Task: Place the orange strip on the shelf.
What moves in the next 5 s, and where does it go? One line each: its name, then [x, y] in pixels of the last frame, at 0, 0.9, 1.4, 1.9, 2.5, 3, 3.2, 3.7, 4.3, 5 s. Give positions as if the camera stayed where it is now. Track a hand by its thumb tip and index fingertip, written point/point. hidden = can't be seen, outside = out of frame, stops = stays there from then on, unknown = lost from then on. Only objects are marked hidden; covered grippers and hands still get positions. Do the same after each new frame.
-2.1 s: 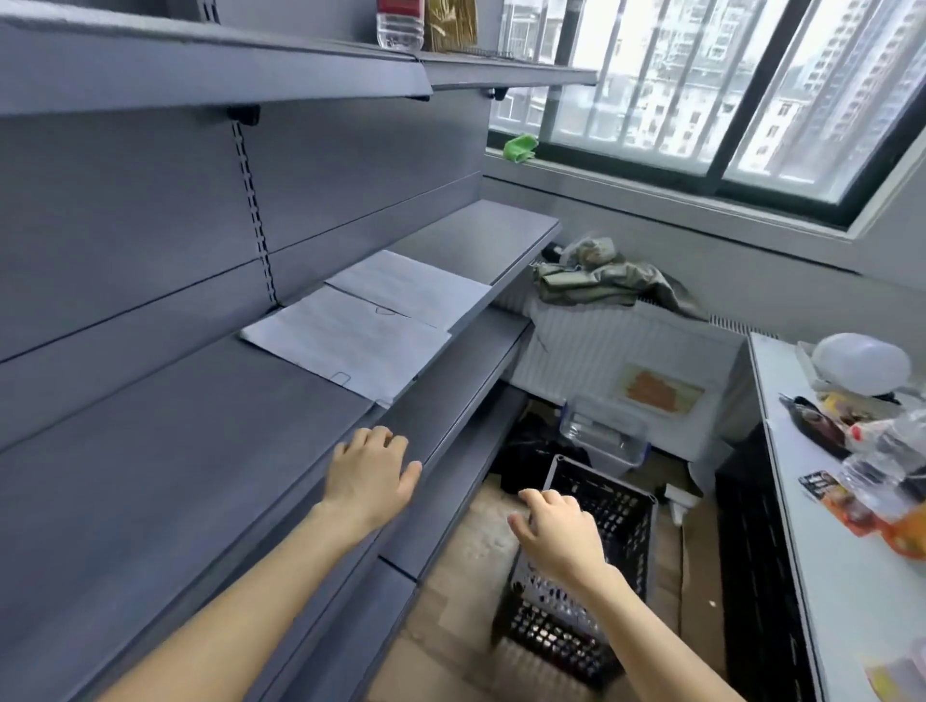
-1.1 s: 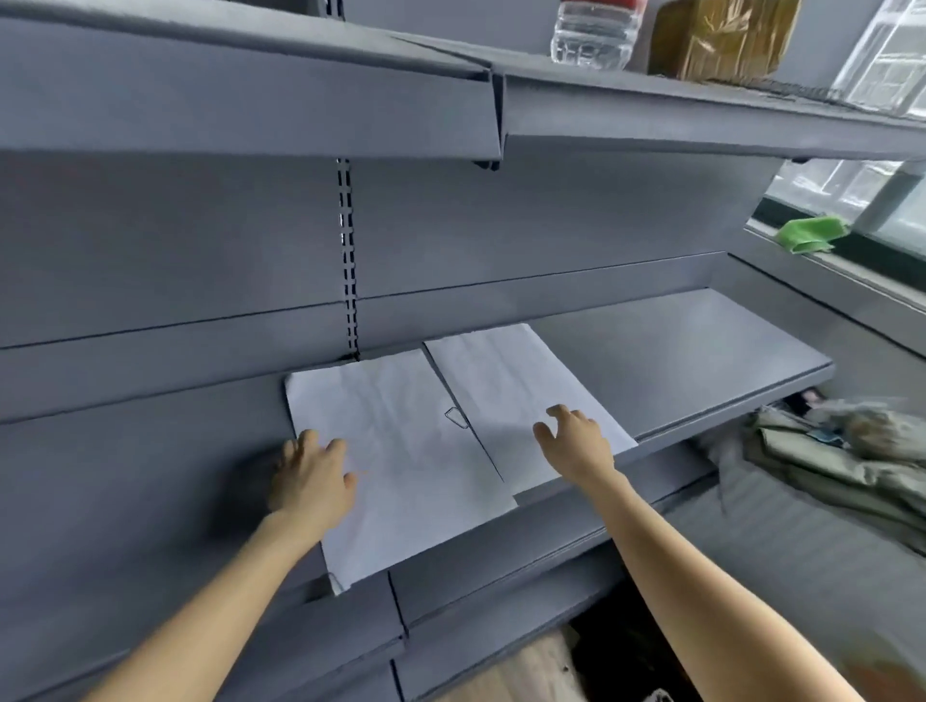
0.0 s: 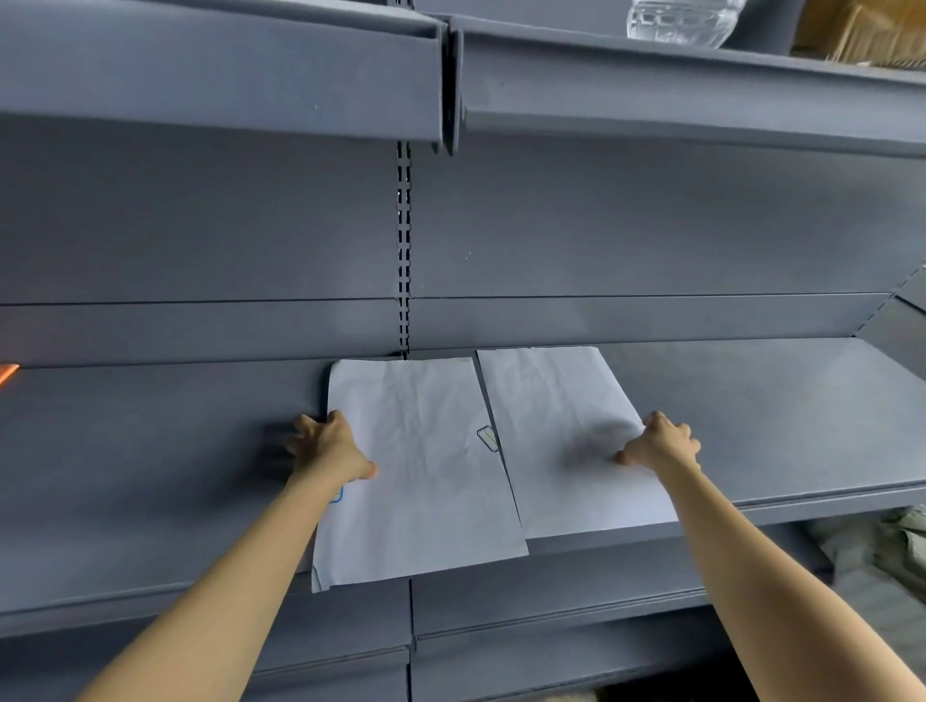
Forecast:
white paper sign printed 待处理: [415, 463] [409, 461] [316, 461] outside outside hidden hidden hidden hidden hidden
plain white paper sheet: [573, 437] [576, 438] [486, 394] [187, 462] outside outside outside hidden hidden hidden
left hand: [370, 472]/[335, 437] [344, 438]/[345, 444] [237, 450]/[213, 465] outside unknown
right hand: [616, 454]/[645, 431] [646, 449]/[645, 441] [548, 420]/[566, 429] [287, 456]/[295, 467] outside outside outside outside unknown

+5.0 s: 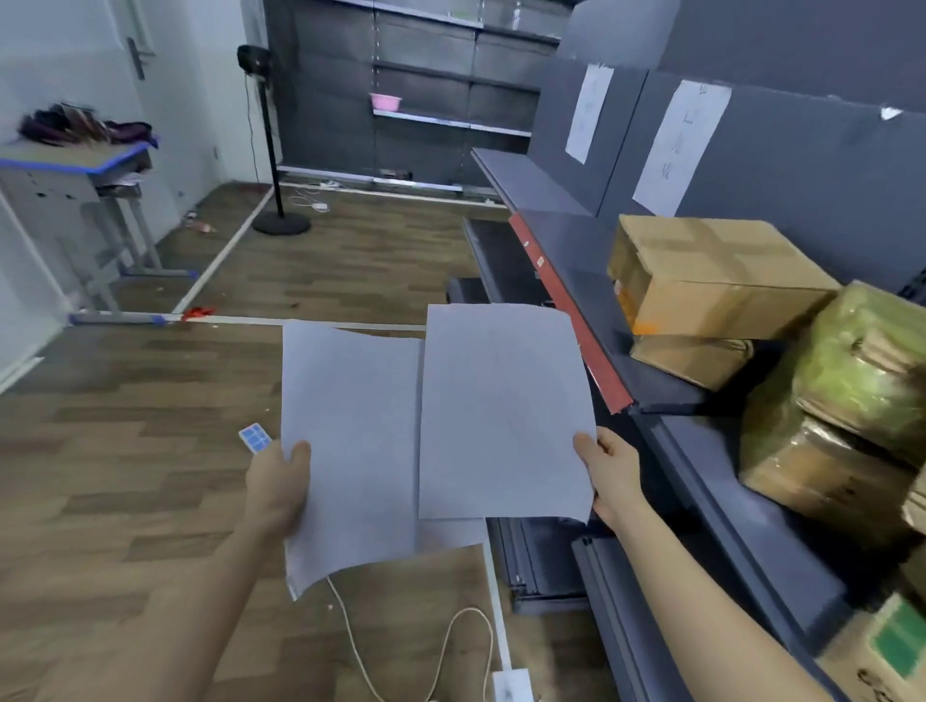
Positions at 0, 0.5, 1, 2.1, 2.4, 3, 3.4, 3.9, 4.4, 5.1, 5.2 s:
white paper sign printed 待处理: [363, 446] [389, 331] [406, 248] [565, 240] [587, 244] [582, 269] [580, 266] [580, 264] [579, 256] [558, 206] [550, 206]
plain white paper sheet: [503, 412] [491, 313] [514, 255] [588, 260] [560, 264] [541, 259] stops
brown cardboard box with crossed tape: [715, 275] [715, 275] [715, 275] [715, 275] [715, 275] [715, 275] [698, 281] [680, 262] [638, 267] [614, 251] [616, 254]
left hand: [298, 446]/[296, 470] [347, 329]/[349, 339] [370, 241]/[368, 247] [548, 225]/[543, 229] [575, 232]/[573, 232] [586, 254]/[576, 248] [585, 254]/[575, 245] [585, 253]/[577, 244] [584, 241]/[581, 241] [544, 200]/[539, 203] [536, 197]/[533, 202]
right hand: [576, 443]/[569, 444] [541, 323]/[535, 323] [546, 284]/[541, 283] [611, 291]/[606, 291] [596, 289]/[609, 298] [615, 263]/[618, 299] [651, 218]/[644, 295] [626, 227]/[636, 259] [599, 239]/[611, 250] [595, 227]/[608, 240] [601, 233]/[613, 242]

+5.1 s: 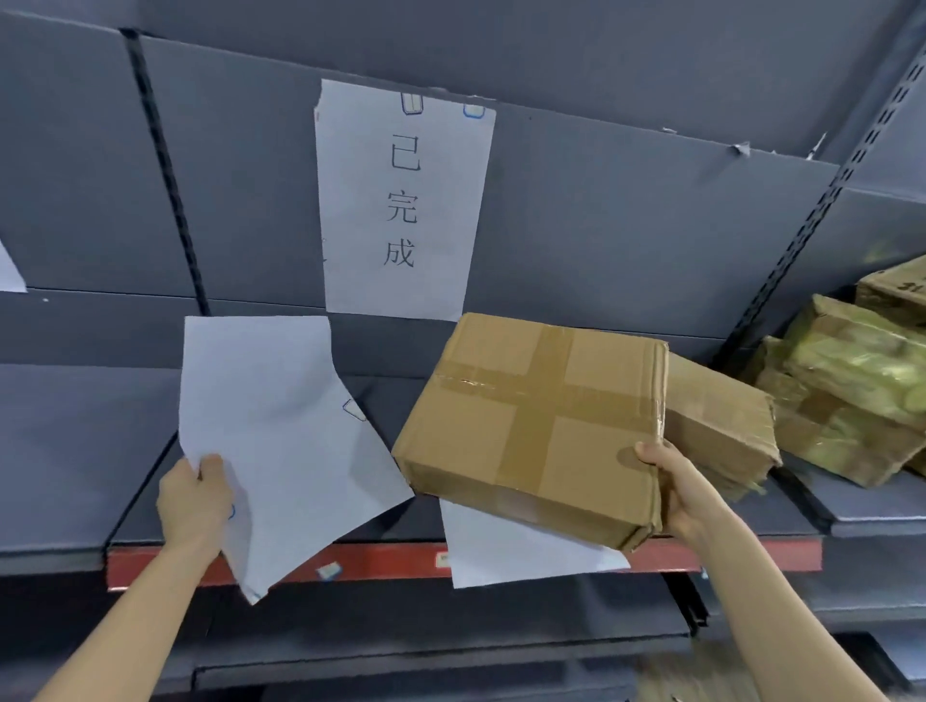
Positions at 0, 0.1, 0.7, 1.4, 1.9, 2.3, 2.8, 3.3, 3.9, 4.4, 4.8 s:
white paper sign printed 待处理: [278, 441] [264, 459] [151, 570] [88, 662] outside outside outside outside outside outside outside
brown cardboard box with crossed tape: [538, 424] [532, 423] [506, 421] [504, 438] [492, 448] [492, 448] [492, 448] hidden hidden hidden hidden
left hand: [208, 463]/[222, 481] [184, 479]/[202, 497] [30, 656]/[63, 677] outside outside outside outside outside outside outside outside
right hand: [627, 448]/[620, 437] [618, 442]/[616, 431] [582, 448]/[584, 432] [586, 436]/[600, 436] [245, 531]/[267, 481] [60, 562]/[95, 506] outside/[27, 404] outside outside outside outside

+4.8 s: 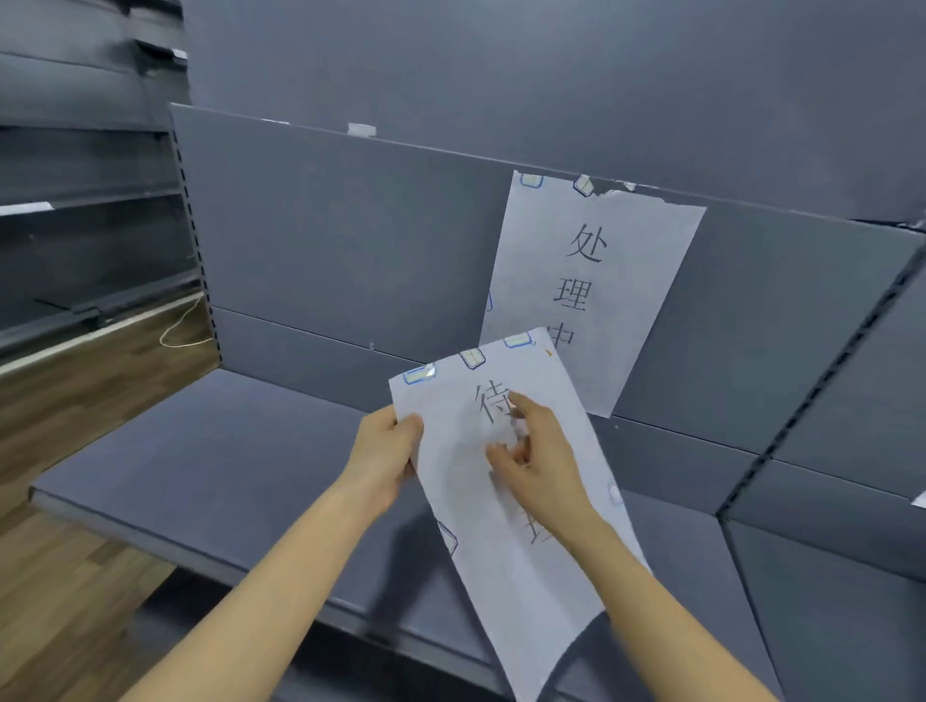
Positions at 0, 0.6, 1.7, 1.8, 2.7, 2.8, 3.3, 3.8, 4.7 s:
white paper sign printed 待处理: [514, 499] [441, 451] [304, 338] [307, 318] [300, 258] [296, 256] [290, 252] [295, 245] [282, 257]
left hand: [411, 435]/[436, 431] [316, 390]/[334, 378] [218, 282]/[228, 267] [234, 271]/[238, 250] [271, 222]/[267, 170] [273, 219]/[262, 162] [275, 219]/[257, 160] [271, 222]/[256, 166] [265, 223]/[253, 167]
right hand: [488, 444]/[502, 389] [486, 400]/[490, 385] [368, 299]/[368, 312] [371, 287]/[367, 298] [366, 246]/[352, 249] [364, 242]/[349, 246] [360, 238]/[345, 244] [360, 246]/[344, 253] [352, 246]/[334, 253]

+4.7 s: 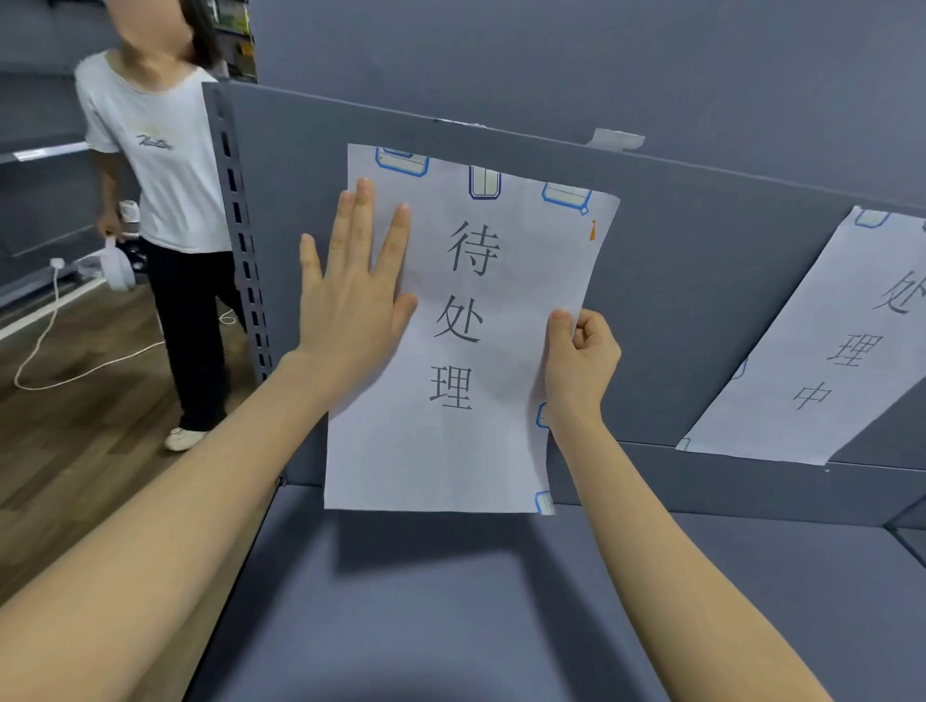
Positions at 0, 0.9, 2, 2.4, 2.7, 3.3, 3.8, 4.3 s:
white paper sign printed 待处理: [457, 343] [460, 333] [460, 320] [461, 318] [460, 320] [458, 315] [460, 329] [460, 310]
left hand: [407, 288]/[392, 198] [427, 273]/[388, 183] [426, 280]/[388, 188] [427, 282]/[388, 188] [427, 284]/[393, 190] [434, 273]/[395, 189] [435, 267]/[397, 183] [448, 254]/[407, 176]
right hand: [561, 313]/[561, 335] [563, 297]/[562, 318] [562, 300]/[565, 324] [563, 297]/[568, 325] [563, 295]/[568, 307] [515, 277]/[554, 205] [511, 260]/[570, 200] [511, 259]/[572, 196]

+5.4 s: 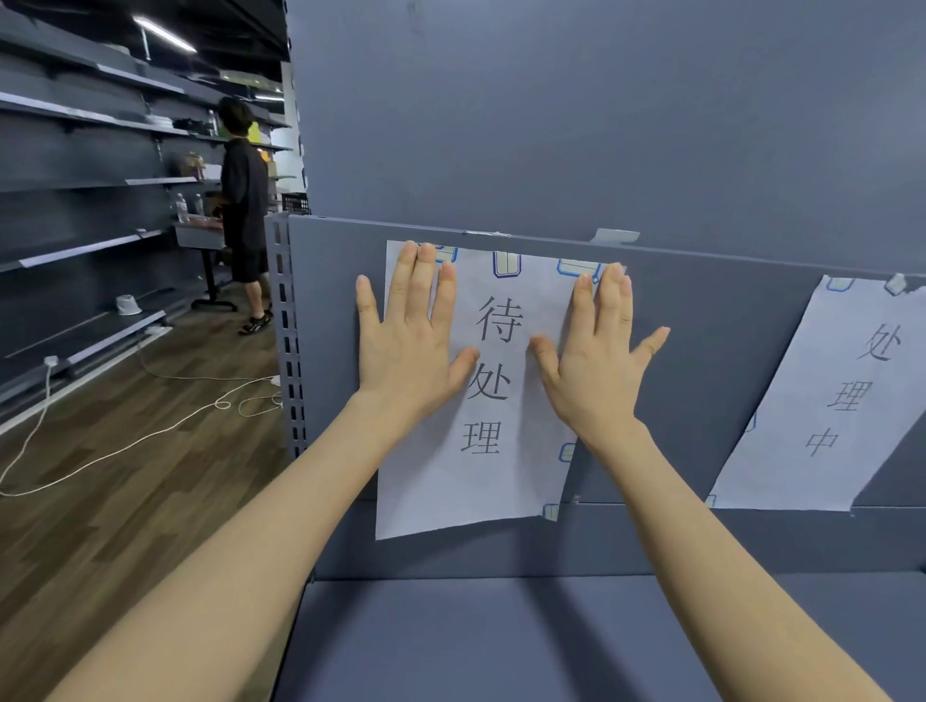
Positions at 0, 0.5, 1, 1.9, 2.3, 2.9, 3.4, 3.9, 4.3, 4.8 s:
white paper sign printed 待处理: [489, 391] [491, 407] [486, 392] [486, 376] [487, 376] [487, 377] [478, 379] stops
left hand: [475, 338]/[438, 251] [474, 347]/[433, 264] [447, 397]/[434, 326] [368, 571]/[393, 478] [352, 572]/[386, 491] [444, 477]/[458, 402] [491, 561]/[533, 489] [478, 561]/[537, 497] stops
right hand: [541, 335]/[587, 278] [521, 328]/[584, 274] [520, 327]/[583, 280] [521, 311]/[591, 271] [521, 314]/[589, 270] [519, 315]/[587, 269] [530, 326]/[582, 275] stops

